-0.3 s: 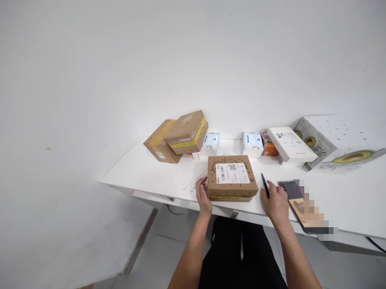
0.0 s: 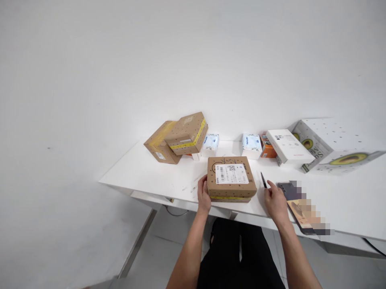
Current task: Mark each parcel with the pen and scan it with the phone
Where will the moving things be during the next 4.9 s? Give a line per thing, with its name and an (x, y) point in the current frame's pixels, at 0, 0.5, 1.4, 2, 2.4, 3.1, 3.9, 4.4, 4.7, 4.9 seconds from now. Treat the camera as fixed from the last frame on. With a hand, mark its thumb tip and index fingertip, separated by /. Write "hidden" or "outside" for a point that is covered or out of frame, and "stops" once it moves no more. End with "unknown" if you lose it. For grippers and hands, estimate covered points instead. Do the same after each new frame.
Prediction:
cardboard box with yellow tape and shipping label: (231, 178) (229, 176) (234, 179) (240, 182) (242, 184) (236, 180) (236, 179) (237, 180) (242, 180) (242, 180)
black pen: (265, 185) (261, 202) (264, 205) (272, 210) (279, 211) (270, 175) (260, 179) (271, 180) (288, 191) (265, 192)
left hand: (205, 181)/(207, 175) (211, 182)/(205, 172) (229, 196)/(212, 176) (238, 214)/(226, 198) (241, 221)/(237, 203) (246, 206)/(249, 202) (246, 207)/(250, 202) (246, 206)/(250, 202) (241, 200)/(244, 197) (240, 198)/(243, 196)
right hand: (265, 188)/(264, 181) (261, 189)/(254, 196) (261, 195)/(253, 195) (264, 197)/(262, 193) (280, 194)/(272, 188) (253, 174)/(245, 174) (242, 179)/(240, 182) (256, 177)/(251, 177) (278, 182)/(274, 173) (269, 192)/(260, 181)

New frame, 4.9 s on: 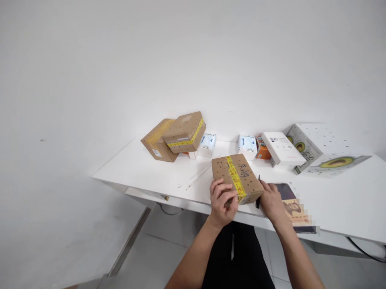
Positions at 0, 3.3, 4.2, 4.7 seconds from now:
cardboard box with yellow tape and shipping label: (236, 179) (236, 178) (227, 175) (242, 149)
smartphone with picture case: (294, 209) (305, 204) (298, 209) (298, 209)
left hand: (234, 197)/(237, 194) (234, 198)/(237, 194) (222, 193)/(211, 178) (230, 172)/(220, 154)
right hand: (262, 192)/(254, 181) (299, 201)/(306, 191) (237, 195)/(238, 182) (250, 173)/(254, 163)

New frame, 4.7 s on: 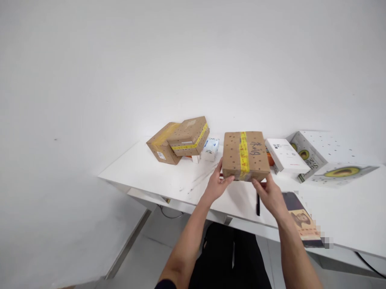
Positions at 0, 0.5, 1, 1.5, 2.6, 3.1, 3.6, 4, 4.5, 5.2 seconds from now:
cardboard box with yellow tape and shipping label: (245, 155) (258, 139) stops
white and blue tissue pack: (210, 149) (210, 149) (210, 148) (225, 171) (227, 177) (228, 187) (226, 183) (226, 178) (226, 180) (222, 177)
left hand: (233, 177)/(223, 159) (236, 163)/(234, 152) (217, 157)/(210, 150) (226, 184)/(220, 173) (219, 191)/(207, 172) (204, 184)/(205, 177) (193, 188)/(199, 183) (196, 186)/(201, 181) (200, 185)/(204, 180) (210, 193)/(213, 182)
right hand: (253, 179)/(257, 169) (261, 165)/(266, 156) (249, 208)/(246, 201) (253, 198)/(260, 191) (238, 189)/(244, 176) (246, 188)/(244, 182) (248, 197)/(246, 185) (246, 192)/(245, 183) (248, 193)/(247, 184) (240, 192)/(239, 181)

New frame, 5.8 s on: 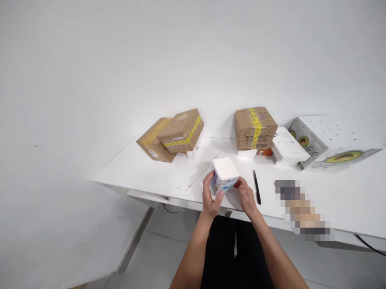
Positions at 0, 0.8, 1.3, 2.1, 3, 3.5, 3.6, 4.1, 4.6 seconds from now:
black pen: (257, 186) (254, 180) (267, 184) (252, 168) (272, 176) (257, 187) stops
smartphone with picture case: (300, 208) (300, 208) (300, 208) (300, 208) (300, 208) (304, 209) (299, 206) (285, 209) (237, 196)
white and blue tissue pack: (225, 174) (223, 178) (233, 176) (230, 176) (232, 175) (233, 175) (233, 175) (234, 176) (244, 169)
left hand: (221, 192)/(213, 175) (223, 191)/(215, 176) (227, 191)/(222, 175) (230, 191)/(226, 176) (229, 191)/(225, 176) (228, 191)/(225, 177) (228, 191)/(225, 177) (228, 191)/(225, 176) (224, 192)/(225, 176)
right hand: (241, 185)/(233, 179) (246, 184)/(249, 178) (269, 185)/(262, 179) (256, 163)/(249, 166) (274, 173)/(267, 170) (272, 192)/(273, 181) (278, 195)/(291, 189) (285, 199)/(281, 192) (244, 184)/(225, 181)

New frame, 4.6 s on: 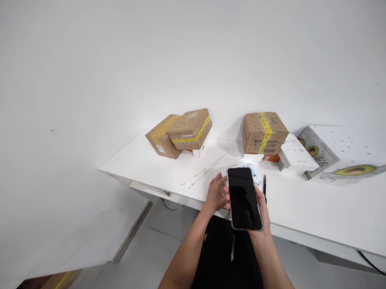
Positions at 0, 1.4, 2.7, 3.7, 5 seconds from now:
smartphone with picture case: (244, 198) (307, 214) stops
white and blue tissue pack: (252, 172) (224, 154) (237, 144) stops
long dotted cardboard box with yellow tape: (189, 129) (189, 129) (191, 129) (235, 175) (232, 186)
left hand: (228, 193)/(230, 178) (230, 168)/(221, 155) (177, 128)/(165, 141) (213, 194)/(207, 174) (199, 189)/(200, 178)
right hand: (251, 187)/(232, 182) (270, 190)/(273, 184) (258, 191)/(261, 185) (271, 194)/(271, 184) (264, 201)/(256, 192)

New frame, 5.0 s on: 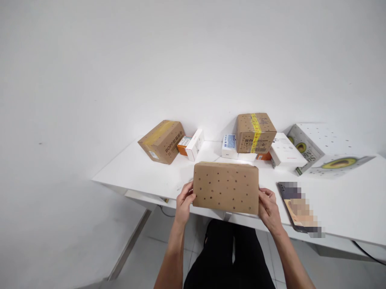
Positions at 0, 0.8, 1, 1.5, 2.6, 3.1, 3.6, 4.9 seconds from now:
black pen: hidden hidden hidden hidden (272, 180) (262, 181) (260, 181) hidden
long dotted cardboard box with yellow tape: (226, 187) (228, 183) (229, 184) (235, 182) (230, 185) (229, 184) (230, 184) (233, 185)
left hand: (195, 193)/(195, 182) (204, 200)/(204, 194) (211, 196)/(209, 188) (209, 186)/(203, 175) (244, 200)/(248, 196) (246, 201)/(248, 194) (246, 201)/(248, 194) (250, 205)/(249, 196)
right hand: (259, 200)/(251, 191) (256, 195)/(253, 185) (256, 195)/(253, 184) (266, 188)/(262, 182) (262, 176)/(258, 174) (254, 177)/(248, 181) (252, 177)/(246, 181) (273, 195)/(281, 187)

